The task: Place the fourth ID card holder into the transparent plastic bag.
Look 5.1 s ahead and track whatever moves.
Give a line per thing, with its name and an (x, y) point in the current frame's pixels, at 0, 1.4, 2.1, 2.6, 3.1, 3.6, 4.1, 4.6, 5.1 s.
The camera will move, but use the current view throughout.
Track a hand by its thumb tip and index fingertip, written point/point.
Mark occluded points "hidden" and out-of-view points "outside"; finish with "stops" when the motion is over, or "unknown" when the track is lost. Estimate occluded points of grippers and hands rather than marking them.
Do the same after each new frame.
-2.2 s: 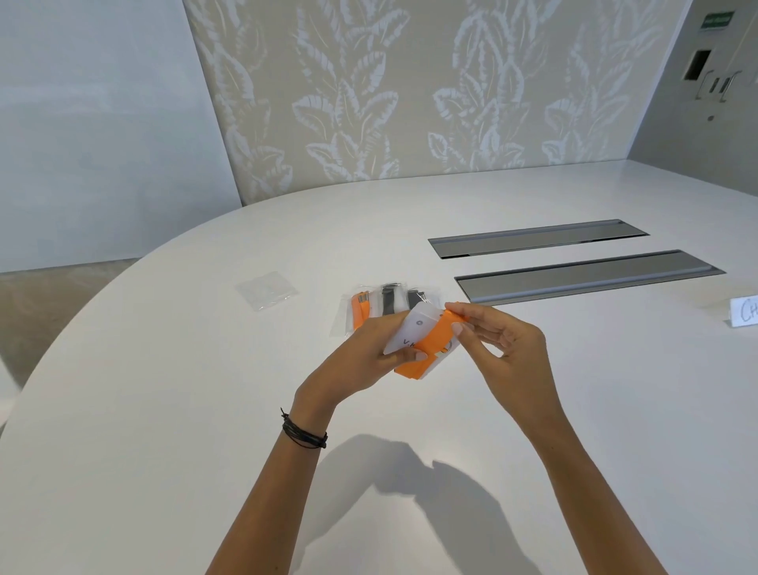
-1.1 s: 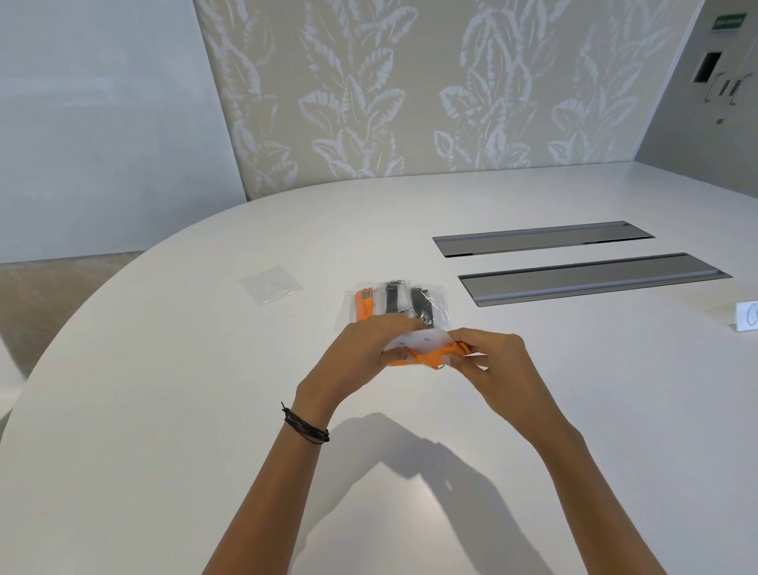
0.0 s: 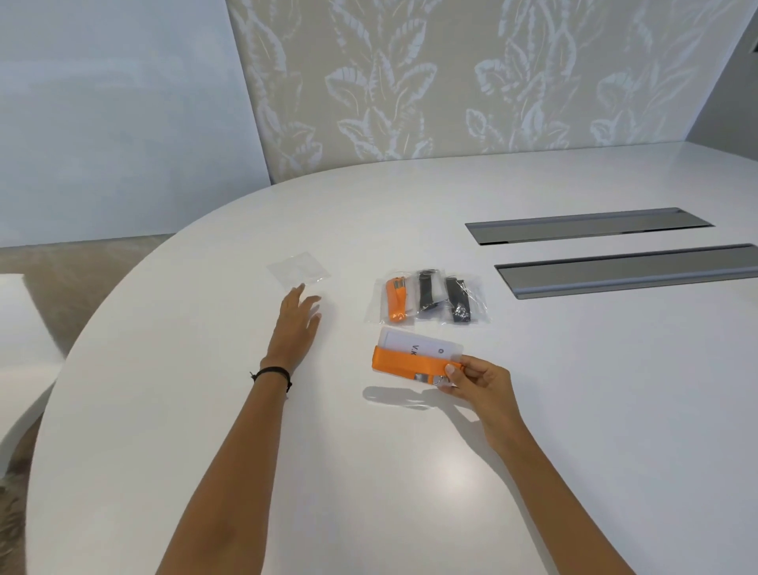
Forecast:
ID card holder with orange lanyard: (417, 358) (416, 359) (419, 357) (453, 304) (480, 307) (477, 313) (490, 324) (491, 333) (486, 335)
transparent plastic bag: (298, 272) (302, 289) (325, 306) (388, 324) (447, 322) (453, 325) (484, 333) (493, 336) (493, 339)
left hand: (315, 314)/(318, 299) (294, 289)/(298, 295) (312, 323)/(321, 313) (370, 319)/(383, 298) (427, 316)/(444, 291) (441, 317)/(461, 292) (474, 329)/(488, 302) (480, 329)/(492, 307) (470, 316)/(481, 307)
right hand: (446, 368)/(441, 356) (446, 368)/(441, 356) (447, 367)/(444, 354) (487, 324)/(485, 312) (524, 314)/(522, 295) (511, 320)/(507, 303) (510, 327)/(508, 314) (506, 333)/(508, 330) (489, 349)/(491, 309)

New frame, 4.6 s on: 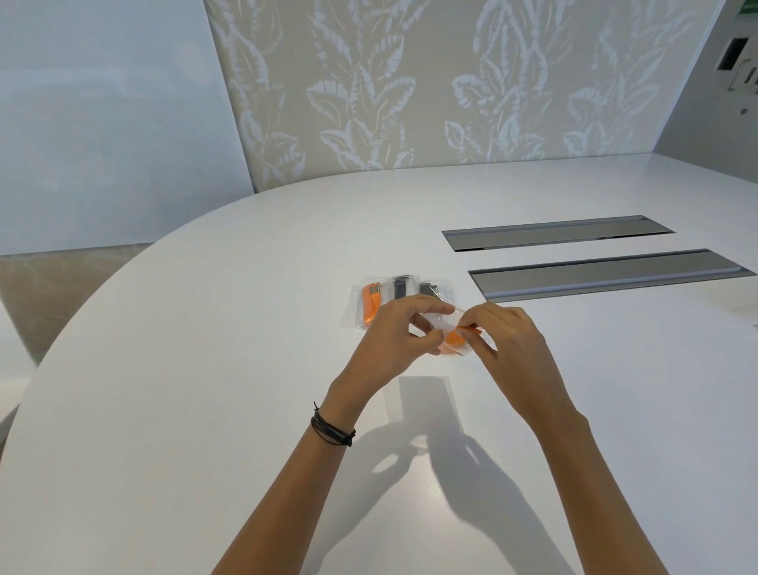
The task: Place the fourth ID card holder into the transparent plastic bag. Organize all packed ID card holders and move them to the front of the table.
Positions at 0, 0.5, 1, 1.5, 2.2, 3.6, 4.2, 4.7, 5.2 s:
ID card holder with orange lanyard: (451, 333) (446, 335) (434, 344) (431, 346) (393, 339) (371, 302) (392, 308) (401, 325) (404, 355)
transparent plastic bag: (442, 333) (440, 336) (432, 342) (429, 343) (395, 336) (370, 300) (390, 308) (398, 325) (401, 355)
bagged ID holder with orange lanyard: (371, 303) (371, 303) (371, 303) (371, 303) (371, 303) hidden hidden (384, 296) (385, 328)
bagged ID holder with black lanyard: (402, 287) (402, 287) (402, 287) (402, 287) (402, 287) (402, 287) (408, 288) (422, 308) (437, 349)
bagged ID holder with black lanyard: (431, 292) (431, 292) (431, 292) (431, 292) (431, 292) (428, 301) (425, 310) (438, 320) (442, 351)
left hand: (441, 329)/(452, 309) (431, 317)/(442, 309) (426, 305)/(438, 302) (432, 340)/(427, 323) (400, 338)/(365, 331) (367, 290)/(354, 306) (386, 297)/(376, 319) (396, 313)/(380, 305) (400, 345)/(371, 322)
right hand: (466, 333)/(466, 330) (447, 349)/(450, 311) (450, 336)/(450, 327) (458, 322)/(462, 312) (452, 319)/(443, 312) (431, 289)/(443, 281) (415, 300)/(434, 286) (422, 331)/(437, 299) (424, 346)/(435, 324)

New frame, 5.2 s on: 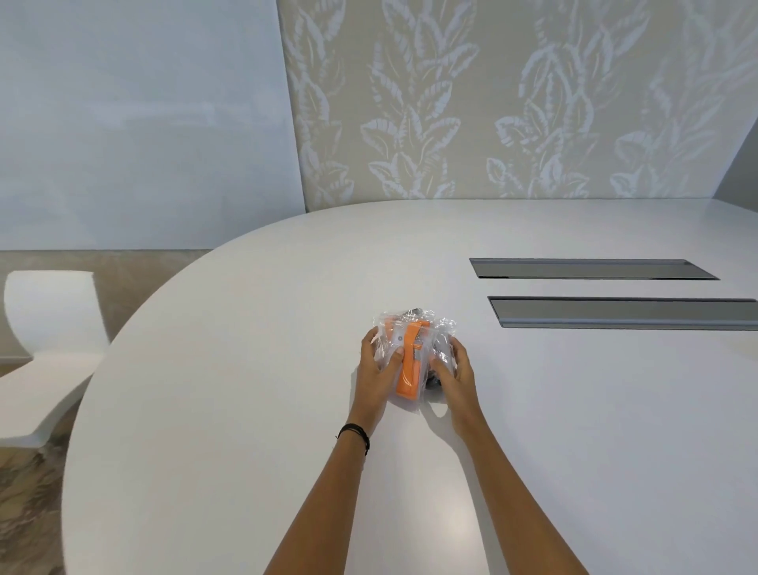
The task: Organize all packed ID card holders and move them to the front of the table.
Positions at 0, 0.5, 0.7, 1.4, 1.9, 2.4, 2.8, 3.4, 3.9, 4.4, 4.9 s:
ID card holder with orange lanyard: (409, 359) (410, 376) (410, 380) (474, 407) (632, 470) outside outside outside outside outside outside
transparent plastic bag: (406, 359) (408, 375) (409, 379) (473, 406) (630, 468) outside outside outside outside outside outside
bagged ID holder with orange lanyard: (391, 330) (400, 337) (402, 340) (475, 363) (637, 422) outside outside outside hidden hidden hidden
bagged ID holder with black lanyard: (428, 347) (434, 365) (432, 370) (503, 414) (687, 489) outside outside outside outside outside outside
bagged ID holder with black lanyard: (441, 357) (449, 377) (448, 383) (515, 435) (709, 522) outside outside outside outside outside outside
left hand: (405, 348)/(384, 327) (407, 362)/(389, 340) (410, 365)/(408, 347) (477, 391)/(476, 373) (631, 445)/(618, 424) outside outside outside outside outside outside
right hand: (428, 353)/(440, 335) (418, 379)/(444, 351) (416, 389)/(445, 357) (480, 415)/(520, 398) (650, 485)/(702, 474) outside outside outside outside outside outside

